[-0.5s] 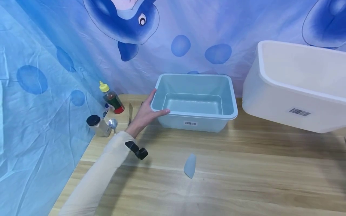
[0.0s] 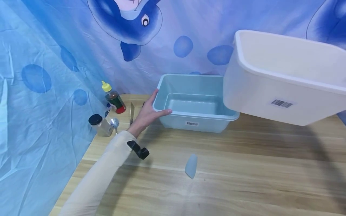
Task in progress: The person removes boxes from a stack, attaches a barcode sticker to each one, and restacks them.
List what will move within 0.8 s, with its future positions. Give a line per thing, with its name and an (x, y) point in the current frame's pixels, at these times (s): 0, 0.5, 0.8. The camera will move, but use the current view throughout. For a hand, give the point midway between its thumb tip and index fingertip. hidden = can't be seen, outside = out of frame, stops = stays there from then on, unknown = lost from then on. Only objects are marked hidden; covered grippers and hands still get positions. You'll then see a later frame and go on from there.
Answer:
white plastic box: hidden (259, 75) (240, 74)

